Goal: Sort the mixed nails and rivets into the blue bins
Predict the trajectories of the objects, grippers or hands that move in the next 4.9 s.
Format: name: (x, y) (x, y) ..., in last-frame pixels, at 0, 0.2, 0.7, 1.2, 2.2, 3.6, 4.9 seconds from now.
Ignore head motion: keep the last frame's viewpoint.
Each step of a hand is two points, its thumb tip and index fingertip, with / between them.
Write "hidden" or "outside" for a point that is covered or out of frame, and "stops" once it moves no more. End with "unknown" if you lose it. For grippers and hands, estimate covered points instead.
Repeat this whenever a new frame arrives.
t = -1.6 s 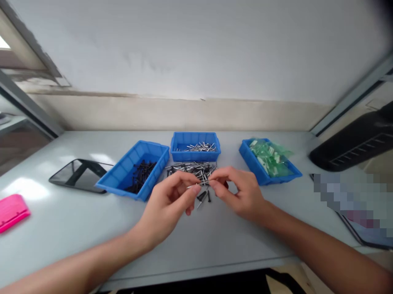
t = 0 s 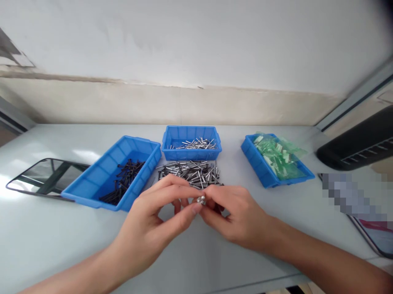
silver blind rivet: (201, 200) (201, 203) (191, 199) (197, 187) hidden hidden hidden
silver blind rivet: (197, 213) (197, 213) (197, 213) (197, 213) hidden (197, 189) (196, 199)
left hand: (194, 205)/(205, 203) (196, 208)/(204, 206) (195, 200)/(194, 205) (188, 189)/(190, 196) (199, 222)/(198, 220) (189, 197)/(191, 192) (193, 202)/(199, 202)
right hand: (199, 210)/(208, 217) (197, 215)/(206, 220) (205, 204)/(200, 201) (208, 194)/(207, 195) (215, 169)/(212, 137) (207, 192)/(203, 188) (205, 202)/(201, 202)

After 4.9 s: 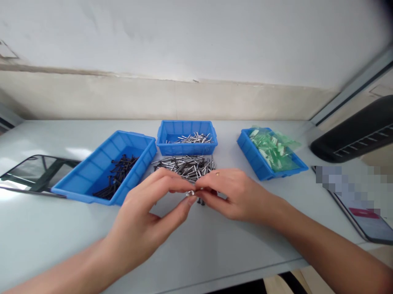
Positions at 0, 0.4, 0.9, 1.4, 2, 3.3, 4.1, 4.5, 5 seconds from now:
silver blind rivet: (191, 193) (193, 194) (197, 206) (200, 208) (198, 201) (201, 196) (210, 164) (213, 151) (212, 138)
left hand: (187, 195)/(194, 194) (188, 197)/(194, 197) (189, 211)/(197, 209) (191, 212)/(197, 207) (179, 204)/(184, 212) (187, 199)/(192, 203) (192, 196)/(201, 203) (196, 212)/(204, 211) (198, 212)/(202, 214)
right hand: (200, 195)/(196, 196) (203, 197)/(199, 198) (220, 207)/(213, 219) (222, 210)/(214, 217) (219, 195)/(212, 201) (205, 202)/(203, 200) (206, 205)/(194, 205) (218, 156)/(211, 153) (214, 142)/(208, 136)

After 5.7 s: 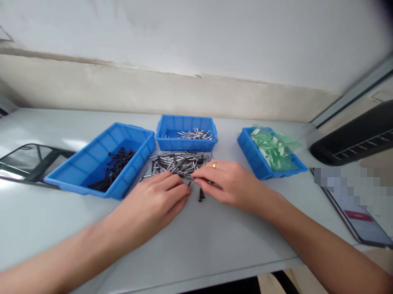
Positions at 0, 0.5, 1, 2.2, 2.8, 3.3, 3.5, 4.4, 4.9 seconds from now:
black screw: (189, 176) (196, 181) (196, 178) (190, 191) (193, 199) (191, 181) stops
left hand: (186, 196)/(186, 200) (184, 190)/(192, 194) (184, 187)/(184, 189) (187, 197)/(187, 196) (191, 205)/(194, 200) (184, 188)/(186, 185) (186, 188)/(186, 186) (190, 204)/(190, 215) (185, 188)/(187, 187)
right hand: (198, 182)/(192, 181) (197, 188)/(191, 183) (201, 185)/(194, 179) (199, 188)/(196, 191) (195, 199)/(196, 203) (202, 188)/(198, 189) (206, 184)/(200, 186) (197, 205)/(194, 206) (205, 184)/(204, 184)

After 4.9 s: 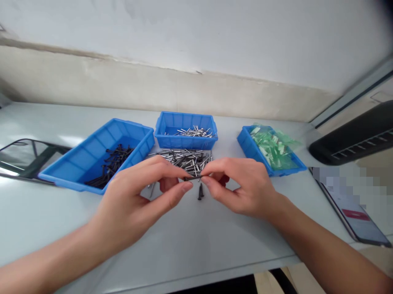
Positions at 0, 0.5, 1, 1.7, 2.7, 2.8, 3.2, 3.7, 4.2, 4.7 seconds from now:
black screw: (192, 178) (192, 181) (191, 188) (194, 198) (195, 185) (195, 190) (192, 195) (194, 181) (193, 195) (189, 171)
left hand: (186, 185)/(188, 184) (185, 186)/(191, 182) (187, 192)/(193, 188) (189, 202)/(192, 202) (187, 190)/(191, 190) (189, 193)/(187, 200) (188, 194)/(194, 196) (187, 191)/(190, 186) (190, 199)/(194, 194) (180, 178)/(187, 175)
right hand: (206, 181)/(204, 182) (200, 186)/(199, 184) (200, 189)/(197, 187) (195, 200)/(196, 202) (205, 188)/(198, 187) (200, 194)/(195, 192) (198, 201)/(192, 199) (203, 186)/(199, 184) (196, 197)/(198, 200) (205, 187)/(197, 179)

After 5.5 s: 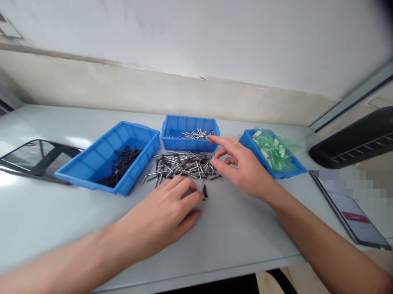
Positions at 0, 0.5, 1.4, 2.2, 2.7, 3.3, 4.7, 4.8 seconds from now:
black screw: (204, 192) (200, 194) (198, 179) (197, 185) (199, 181) (198, 186) (200, 182) (198, 185)
left hand: (196, 208)/(200, 204) (200, 211)/(202, 207) (192, 188)/(195, 182) (193, 189)/(194, 189) (195, 187)/(196, 186) stops
right hand: (213, 162)/(204, 140) (214, 162)/(204, 144) (205, 183)/(201, 184) (205, 188)/(202, 188) (209, 184)/(205, 183) (204, 188)/(198, 187) (208, 184)/(201, 184) (206, 185)/(199, 186)

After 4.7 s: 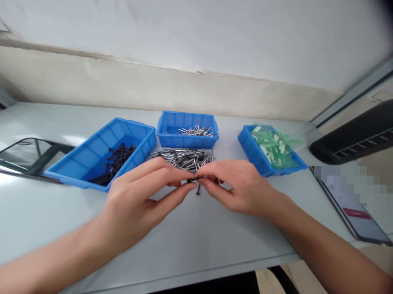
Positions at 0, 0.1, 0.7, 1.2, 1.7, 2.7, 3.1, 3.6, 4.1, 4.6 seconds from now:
black screw: (193, 180) (191, 183) (196, 178) (192, 189) (192, 183) (193, 182) (196, 189) (193, 190) (193, 194) (193, 194)
left hand: (189, 185)/(191, 181) (190, 186)/(193, 183) (188, 184)/(192, 182) (187, 190)/(193, 193) (188, 188)/(189, 184) (187, 188)/(192, 186) (189, 190)/(194, 192) (188, 191)/(192, 197) stops
right hand: (204, 181)/(196, 181) (202, 182)/(194, 183) (207, 184)/(202, 183) (203, 194)/(197, 198) (203, 183)/(197, 180) (203, 187)/(200, 184) (205, 192)/(201, 191) (205, 196)/(203, 202) (202, 201)/(197, 201) (201, 200)/(196, 198)

